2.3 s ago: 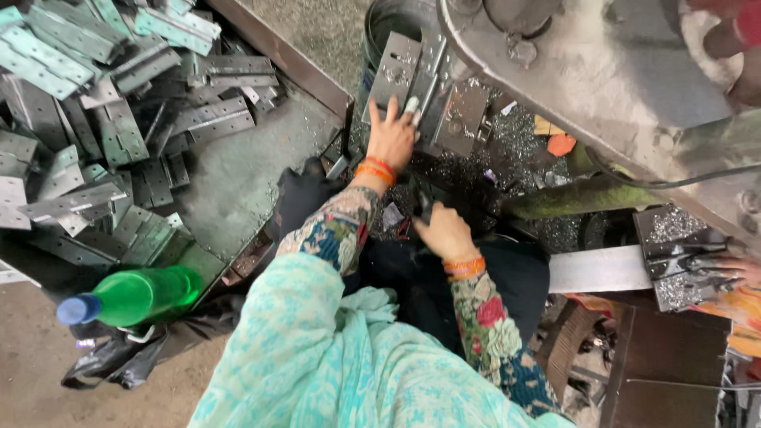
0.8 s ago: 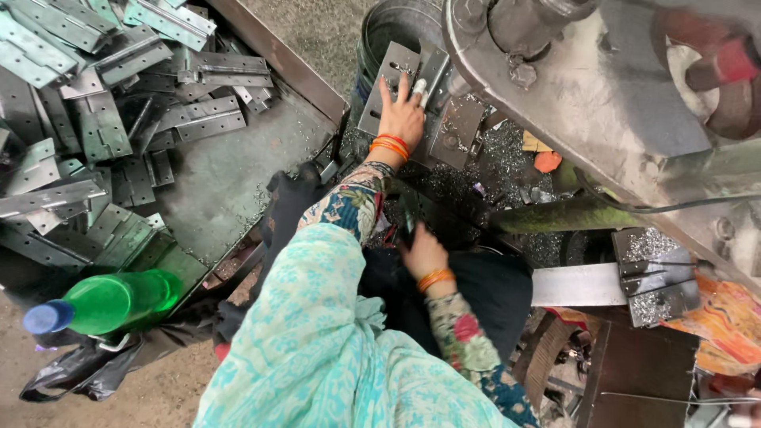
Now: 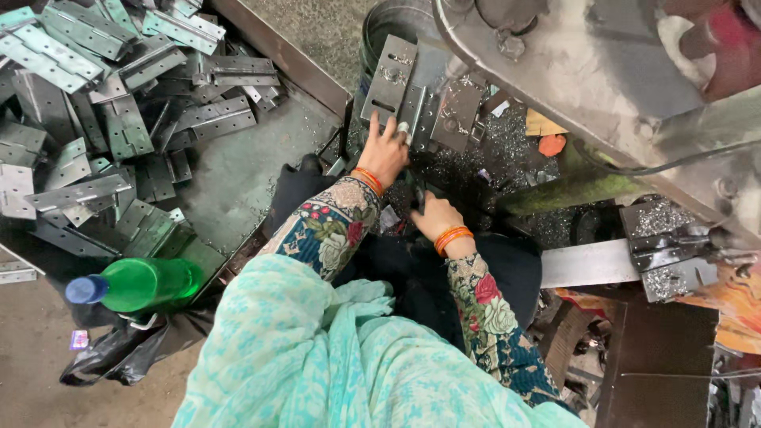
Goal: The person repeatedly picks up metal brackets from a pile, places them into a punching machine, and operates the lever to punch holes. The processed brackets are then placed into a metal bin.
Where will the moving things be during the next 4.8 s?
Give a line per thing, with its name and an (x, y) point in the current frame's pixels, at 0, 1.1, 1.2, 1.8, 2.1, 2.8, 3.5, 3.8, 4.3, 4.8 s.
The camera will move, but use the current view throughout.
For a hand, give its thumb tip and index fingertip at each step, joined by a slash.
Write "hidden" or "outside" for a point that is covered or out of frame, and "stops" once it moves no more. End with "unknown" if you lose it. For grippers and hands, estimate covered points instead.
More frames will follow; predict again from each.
bent metal lever handle: (417, 194) (415, 188) (415, 188) (408, 211) (417, 205) (416, 200) (411, 219) (410, 215) (408, 194) (406, 194)
steel hinge with holes: (417, 115) (421, 118) (419, 114) (419, 105) (421, 108) (427, 87) (430, 81) stops
left hand: (403, 164)/(397, 149) (396, 124)/(393, 100) (398, 128)/(399, 108) (400, 141)/(402, 133) (406, 136)/(403, 132) (414, 115)/(415, 108) (423, 119)/(418, 100) (415, 117)/(412, 95) (237, 155)/(235, 150) (200, 174)/(199, 172)
right hand: (411, 213)/(427, 200) (418, 160)/(419, 144) (409, 163)/(410, 140) (397, 240)/(418, 208) (410, 228)/(427, 200) (410, 225)/(424, 201) (403, 239)/(421, 214) (402, 239)/(419, 215) (410, 224)/(425, 201) (409, 225)/(423, 202)

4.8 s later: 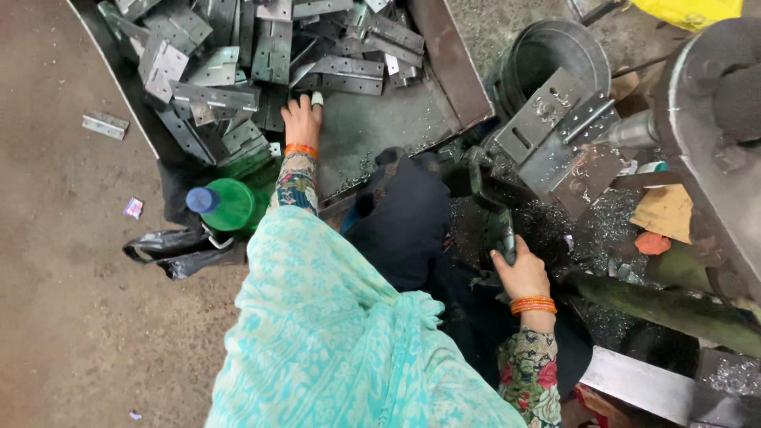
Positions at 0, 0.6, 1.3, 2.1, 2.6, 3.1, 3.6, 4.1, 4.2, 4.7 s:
bent metal lever handle: (504, 221) (511, 223) (514, 210) (513, 210) (516, 208) (518, 220) (517, 224) (520, 223) (518, 225) (498, 233)
steel hinge with holes: (271, 107) (271, 107) (297, 120) (322, 133) (341, 118) (534, 119) (564, 156) (575, 142) (577, 141) (591, 135)
right hand: (494, 252)/(516, 236) (496, 257)/(521, 239) (491, 248)/(519, 229) (492, 246)/(519, 227) (493, 242)/(515, 232) (498, 246)/(524, 230) (498, 248)/(524, 225) (497, 246)/(527, 227) (497, 246)/(527, 226) (472, 252)/(503, 237)

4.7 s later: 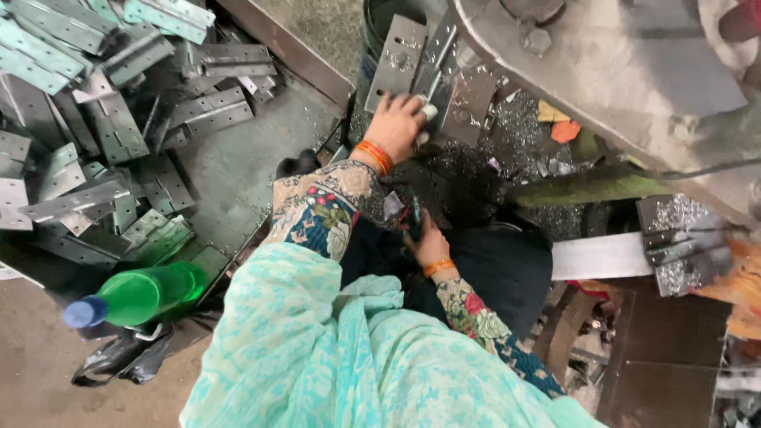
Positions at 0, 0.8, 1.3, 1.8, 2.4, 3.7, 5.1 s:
bent metal lever handle: (416, 210) (420, 194) (416, 212) (411, 218) (412, 218) (425, 191) (423, 205)
steel hinge with holes: (430, 93) (422, 89) (429, 85) (434, 74) (434, 65) (421, 125) (426, 104)
left hand: (415, 140)/(426, 122) (415, 126)/(409, 117) (415, 124)/(414, 111) (425, 115)/(424, 107) (426, 105)/(418, 94) (414, 134)/(405, 126) (406, 142)/(411, 123)
right hand: (402, 238)/(423, 211) (415, 221)/(432, 195) (407, 238)/(426, 212) (402, 239)/(421, 215) (402, 241)/(421, 213) (436, 190)/(449, 170) (413, 237)/(432, 205)

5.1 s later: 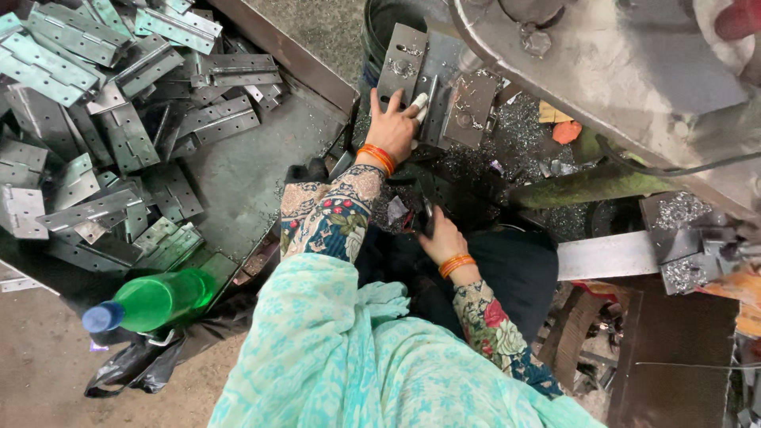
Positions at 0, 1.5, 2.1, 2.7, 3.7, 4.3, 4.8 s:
bent metal lever handle: (427, 204) (430, 192) (431, 191) (426, 211) (424, 181) stops
steel hinge with holes: (429, 105) (433, 78) (439, 61) (443, 57) stops
steel hinge with holes: (221, 120) (221, 120) (221, 120) (221, 120) (244, 147) (286, 199) (300, 121)
left hand: (410, 142)/(415, 124) (423, 121)/(422, 111) (428, 110)/(422, 99) (412, 101)/(407, 84) (256, 134)/(256, 125) (283, 195)/(264, 164) (295, 122)/(286, 85)
right hand: (417, 237)/(436, 205) (423, 221)/(439, 200) (423, 216)/(438, 192) (416, 229)/(431, 205) (424, 214)/(438, 186) stops

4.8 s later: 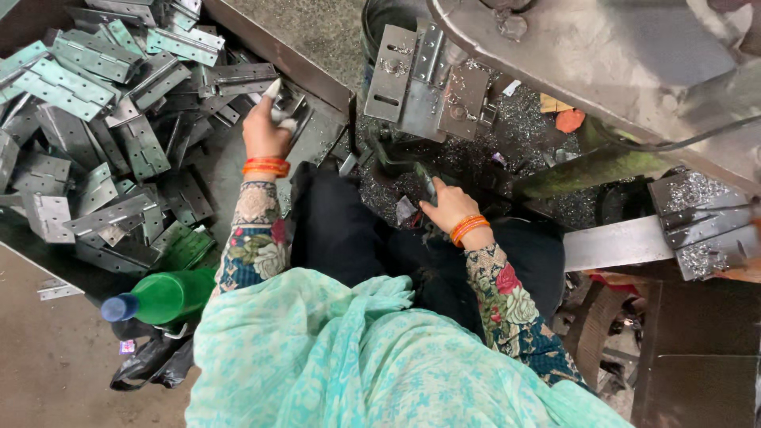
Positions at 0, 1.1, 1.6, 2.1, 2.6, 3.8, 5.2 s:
bent metal lever handle: (423, 176) (424, 204) (427, 188) (427, 189) (420, 202) (423, 185) (424, 165)
steel hinge with holes: (294, 121) (426, 102) (420, 85) (426, 75) (421, 63) (417, 113) (422, 105)
left hand: (290, 124)/(279, 89) (411, 139)/(411, 121) (413, 121)/(408, 110) (415, 110)/(414, 102) (419, 111)/(417, 96) (403, 146)/(400, 135) (409, 143)/(410, 120)
right hand: (421, 205)/(435, 180) (416, 225)/(434, 197) (421, 214)/(436, 191) (421, 218)/(437, 190) (414, 226)/(431, 201) (417, 209)/(431, 190) (423, 181)/(433, 152)

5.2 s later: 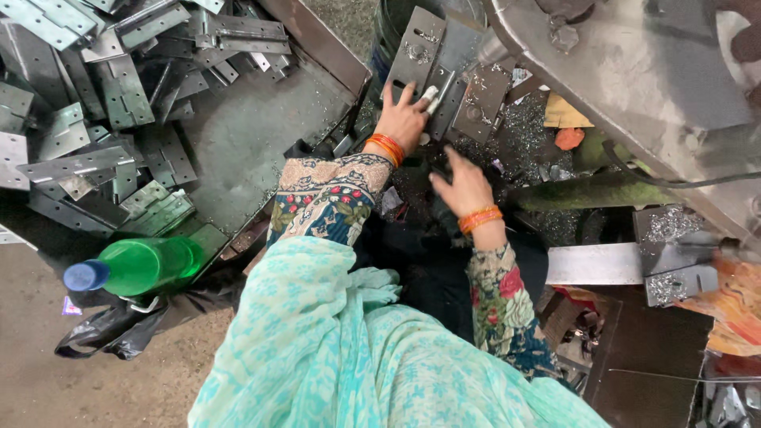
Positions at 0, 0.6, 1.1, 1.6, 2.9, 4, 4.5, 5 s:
bent metal lever handle: (435, 164) (435, 187) (422, 202) (424, 206) (433, 189) (422, 174) (423, 170) (422, 168)
steel hinge with holes: (442, 101) (444, 99) (444, 90) (446, 80) (456, 52) stops
left hand: (421, 139)/(425, 114) (422, 125)/(428, 116) (423, 125)/(425, 113) (436, 113)/(430, 102) (441, 103)/(438, 87) unknown
right hand: (432, 181)/(446, 152) (427, 211)/(443, 185) (409, 224)/(429, 203) (413, 225)/(432, 206) (426, 211)/(442, 190) (425, 204)/(440, 180) (429, 202)/(443, 177) (428, 198)/(440, 173)

